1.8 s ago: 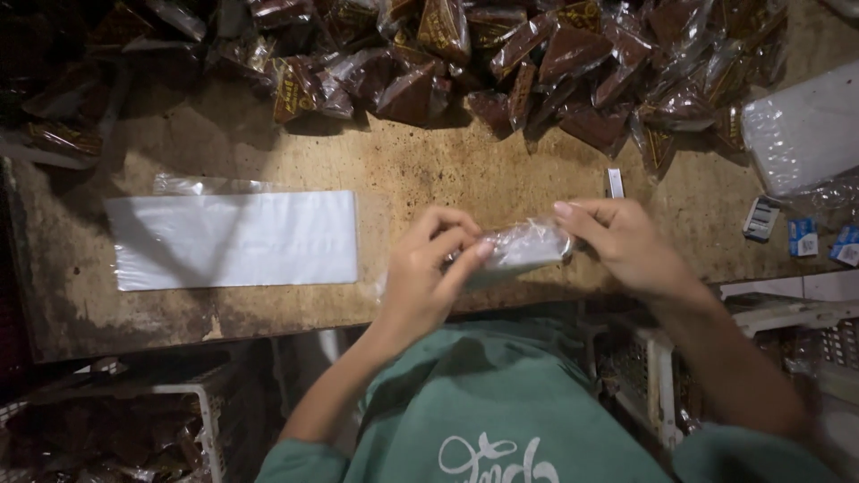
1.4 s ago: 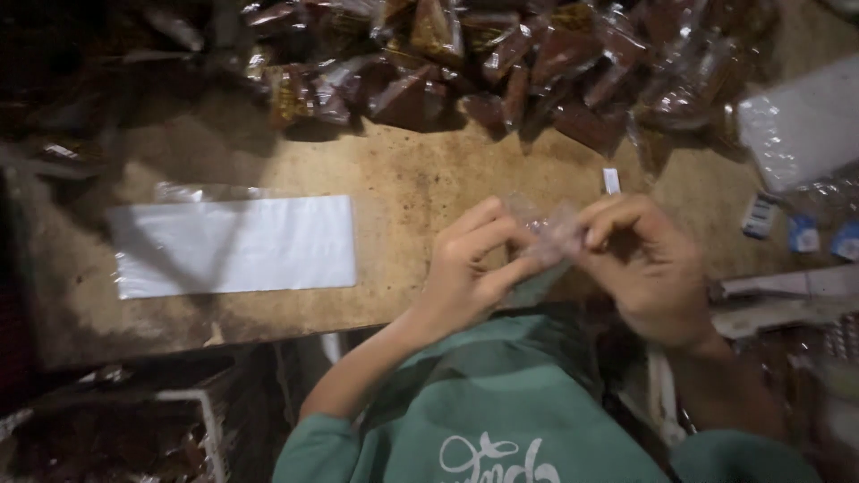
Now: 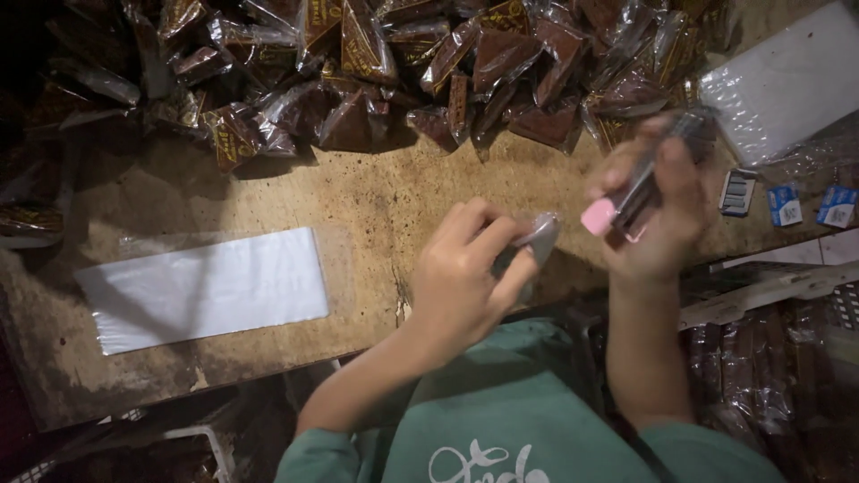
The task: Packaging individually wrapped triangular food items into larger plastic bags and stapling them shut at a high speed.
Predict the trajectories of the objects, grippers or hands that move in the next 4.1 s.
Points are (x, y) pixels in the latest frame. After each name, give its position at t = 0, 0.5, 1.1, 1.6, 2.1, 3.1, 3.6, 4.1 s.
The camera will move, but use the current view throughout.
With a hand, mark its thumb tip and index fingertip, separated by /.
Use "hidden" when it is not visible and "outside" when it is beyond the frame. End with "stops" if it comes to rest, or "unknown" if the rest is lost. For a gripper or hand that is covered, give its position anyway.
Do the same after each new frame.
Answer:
filled clear plastic bag: (532, 248) (532, 252) (479, 225) (761, 353) (767, 418) hidden hidden hidden
metal stapler with pink tips: (647, 181) (615, 220) (564, 209) (602, 183) stops
long clear plastic bag: hidden hidden hidden hidden hidden (209, 265) (280, 251) hidden
wrapped brown triangular snack: hidden hidden hidden hidden hidden hidden (511, 120) (528, 146)
left hand: (529, 244)/(526, 236) (546, 257)/(543, 239) (489, 265)/(470, 186) (524, 281)/(492, 195) (316, 268)/(291, 270) (286, 249)/(268, 267) (332, 248)/(314, 287) (469, 226)/(448, 198)
right hand: (668, 153)/(638, 143) (632, 189)/(580, 214) (562, 207)/(569, 218) (698, 362)/(797, 329) (759, 439)/(779, 411) (460, 21)/outside (484, 162)/(487, 119) (533, 217)/(531, 184)

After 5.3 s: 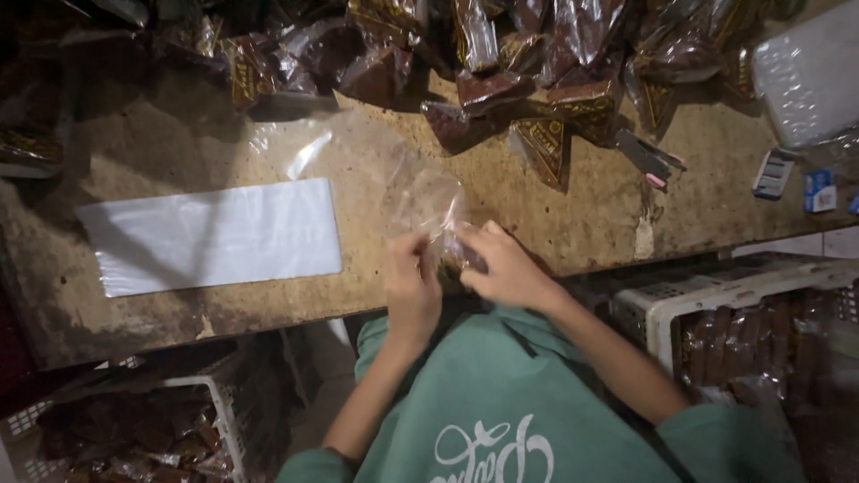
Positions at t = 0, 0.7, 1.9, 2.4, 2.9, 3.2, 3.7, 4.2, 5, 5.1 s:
long clear plastic bag: (376, 174) (390, 195) (375, 172) (384, 162) (401, 174) stops
wrapped brown triangular snack: (456, 251) (453, 219) (407, 188) (381, 166) stops
wrapped brown triangular snack: (544, 145) (520, 154) (459, 214) (422, 188) (422, 174) (432, 180) stops
wrapped brown triangular snack: (494, 91) (494, 91) (494, 91) (494, 91) (534, 105) (527, 181) (531, 209) (536, 210) (529, 217) (531, 218)
left hand: (428, 244)/(431, 233) (463, 138)/(468, 105) (438, 242)/(439, 175) (417, 204)/(419, 201) (487, 217)/(460, 180) (520, 214)/(506, 200) (525, 217)/(518, 208) (539, 226)/(523, 181) (532, 216)/(523, 205) (536, 218)/(523, 201)
right hand: (465, 279)/(447, 233) (509, 168)/(527, 134) (476, 231)/(463, 194) (447, 203)/(436, 187) (517, 128)/(526, 122) (525, 198)/(536, 173) (527, 222)/(524, 190) (545, 205)/(540, 198) (534, 222)/(530, 199) (538, 216)/(532, 203)

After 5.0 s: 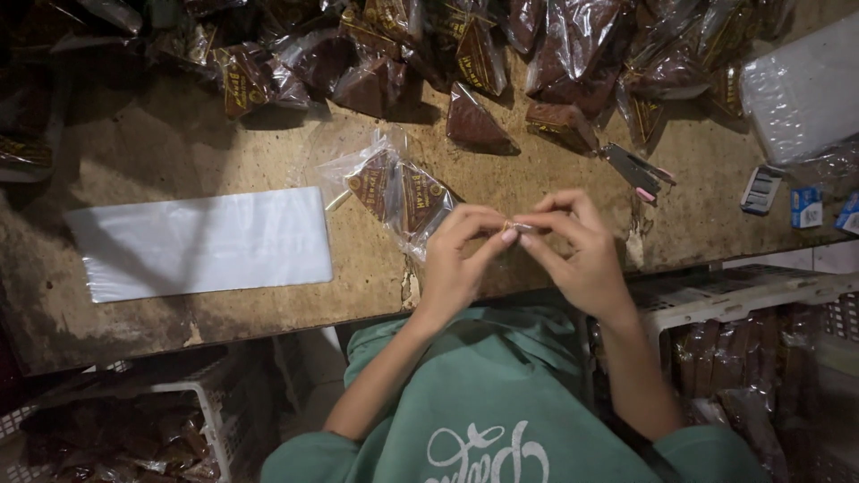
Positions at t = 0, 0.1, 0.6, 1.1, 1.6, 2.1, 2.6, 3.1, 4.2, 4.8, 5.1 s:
metal stapler with pink tips: (636, 172) (636, 172) (664, 176) (597, 208) (581, 214) (621, 178) (644, 176) stops
long clear plastic bag: (392, 192) (392, 192) (392, 192) (392, 192) (392, 192) (392, 192) (396, 190) (397, 190) (390, 208) (376, 203) (373, 191)
wrapped brown triangular snack: (372, 182) (372, 182) (372, 182) (372, 182) (372, 182) (372, 182) (364, 172) (369, 177) (361, 209) (360, 206) (347, 191)
wrapped brown triangular snack: (420, 197) (420, 197) (420, 197) (420, 197) (420, 197) (420, 197) (418, 189) (405, 193) (397, 211) (392, 210) (378, 189)
wrapped brown triangular snack: (515, 235) (517, 236) (493, 237) (501, 244) (508, 247) (514, 260) (448, 227) (481, 236) (445, 229) (420, 213) (406, 204)
wrapped brown triangular snack: (561, 126) (561, 126) (561, 126) (561, 126) (561, 126) (561, 126) (573, 158) (569, 250) (569, 250) hidden hidden
wrapped brown triangular snack: (474, 121) (474, 121) (474, 121) (474, 121) (474, 121) (474, 121) (474, 121) (474, 121) (474, 121) (522, 201) (519, 220)
left hand: (518, 234)/(509, 222) (522, 236)/(509, 218) (504, 226)/(500, 218) (517, 233)/(505, 233) (522, 234)/(510, 234) (509, 231)/(504, 222) (399, 219)/(384, 189) (443, 243)/(438, 187) (476, 265)/(454, 252) (490, 183)/(480, 187) (456, 234)/(446, 196)
right hand: (521, 239)/(517, 216) (525, 233)/(520, 220) (670, 161)/(653, 160) (660, 191)/(595, 189) (618, 198)/(569, 204) (611, 157)/(593, 174) (573, 164)/(584, 134) (461, 254)/(496, 201) (500, 252)/(504, 238) (503, 216)/(544, 177) (517, 247)/(530, 205)

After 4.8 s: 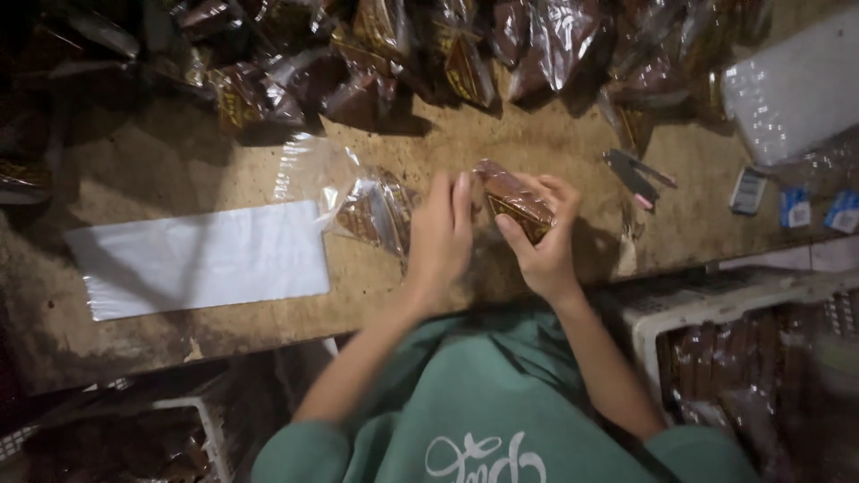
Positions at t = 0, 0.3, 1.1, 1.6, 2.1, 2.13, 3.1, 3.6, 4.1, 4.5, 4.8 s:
long clear plastic bag: (372, 208) (369, 196) (341, 180) (336, 176) (340, 177) (340, 176) (385, 199) (384, 227) (494, 250) (503, 256) (497, 267)
wrapped brown triangular snack: (356, 212) (342, 197) (300, 161) hidden hidden hidden hidden hidden hidden hidden hidden
wrapped brown triangular snack: (388, 215) (373, 194) (326, 172) hidden hidden hidden hidden hidden hidden hidden hidden
wrapped brown triangular snack: (415, 216) (402, 208) (352, 192) (324, 146) (332, 151) (332, 150) hidden hidden hidden hidden hidden
wrapped brown triangular snack: (515, 201) (513, 220) (398, 216) (377, 204) (384, 206) (385, 204) hidden hidden hidden hidden hidden
wrapped brown triangular snack: (467, 71) (467, 71) (467, 71) (446, 54) (422, 133) (441, 155) (444, 246) hidden hidden hidden hidden
left hand: (483, 185)/(474, 188) (452, 236)/(441, 199) (388, 236)/(390, 237) (390, 276)/(392, 269) (394, 271)/(389, 225) (396, 270)/(390, 233) (491, 278)/(487, 272) (479, 301)/(473, 234) (495, 285)/(494, 237) (493, 285)/(487, 243) (466, 286)/(462, 263)
right hand: (498, 216)/(536, 177) (513, 247)/(524, 205) (436, 237)/(424, 224) (419, 89)/(446, 61) (399, 169)/(411, 114) (421, 175)/(442, 117) (452, 286)/(445, 239) (485, 243)/(471, 236) (667, 214)/(635, 189) (563, 295)/(560, 229) (550, 228)/(560, 266)

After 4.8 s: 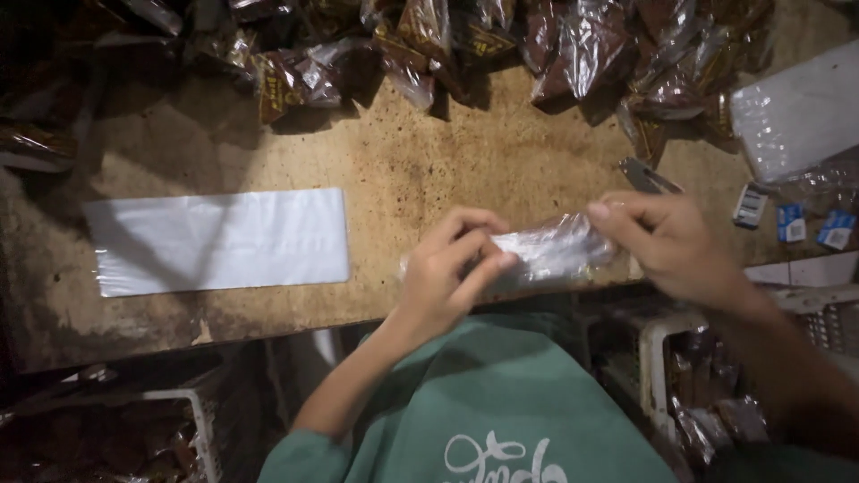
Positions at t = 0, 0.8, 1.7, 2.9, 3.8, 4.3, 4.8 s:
metal stapler with pink tips: (647, 177) (647, 177) (668, 176) (654, 178) (588, 192) stops
long clear plastic bag: (540, 251) (583, 245) (591, 224) (578, 182) outside hidden hidden
left hand: (516, 264)/(508, 245) (599, 262)/(587, 220) (608, 213)/(586, 220) (573, 239)/(573, 200) (333, 222)/(337, 217) (309, 231)/(319, 243) (314, 223)/(296, 272)
right hand: (591, 217)/(597, 255) (594, 264)/(596, 249) (676, 162)/(671, 160) (677, 156)/(656, 152) (781, 471)/(786, 451) (712, 214)/(739, 171) unknown

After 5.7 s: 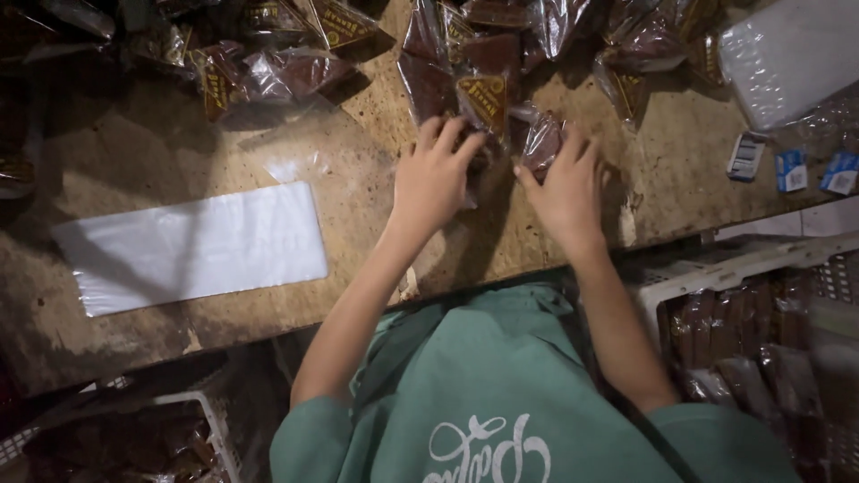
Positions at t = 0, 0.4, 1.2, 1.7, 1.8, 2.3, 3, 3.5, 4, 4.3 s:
long clear plastic bag: (329, 161) (329, 161) (329, 161) (348, 179) (349, 186) (364, 183) (372, 186) (360, 213) (343, 211) (340, 216)
wrapped brown triangular snack: (485, 102) (450, 115) (436, 195) (469, 216) (480, 224) (462, 214) (440, 256) (423, 243) (426, 234) (401, 237)
wrapped brown triangular snack: (540, 141) (556, 157) stops
wrapped brown triangular snack: hidden (481, 105) (496, 122) stops
left hand: (459, 167)/(478, 140) (447, 125)/(447, 103) (410, 242)/(418, 240) (420, 254)/(390, 247) (410, 265)/(392, 249) (406, 263)/(403, 255) (410, 263)/(415, 253) (394, 264)/(394, 261) (423, 273)/(422, 268) (446, 257)/(429, 253)
right hand: (520, 172)/(563, 125) (489, 136)/(483, 80) (421, 216)/(445, 163) (456, 232)/(478, 179) (462, 237)/(484, 179) (468, 240)/(477, 196) (452, 274)/(431, 227) (420, 262)/(427, 226) (425, 242)/(428, 212) (484, 194)/(501, 176)

